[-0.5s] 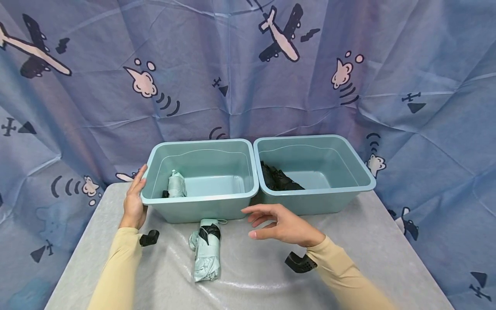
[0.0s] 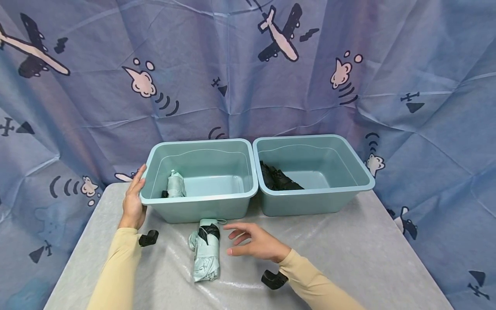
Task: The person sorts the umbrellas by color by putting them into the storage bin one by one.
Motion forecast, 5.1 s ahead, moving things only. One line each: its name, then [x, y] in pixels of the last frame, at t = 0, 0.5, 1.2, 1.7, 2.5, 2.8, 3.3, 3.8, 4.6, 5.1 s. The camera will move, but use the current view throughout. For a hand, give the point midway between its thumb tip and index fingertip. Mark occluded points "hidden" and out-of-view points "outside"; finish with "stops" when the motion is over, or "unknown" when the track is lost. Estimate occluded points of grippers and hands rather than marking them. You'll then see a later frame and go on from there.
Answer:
mint folded umbrella with black patch: [207, 251] [207, 251] [207, 251] [205, 250] [201, 250] [203, 250] [205, 246] [204, 242] [195, 191] [192, 167]
right hand: [233, 239] [220, 241] [209, 244] [205, 247] [200, 248] [202, 247] [204, 240] [202, 235] [195, 184] [193, 159]

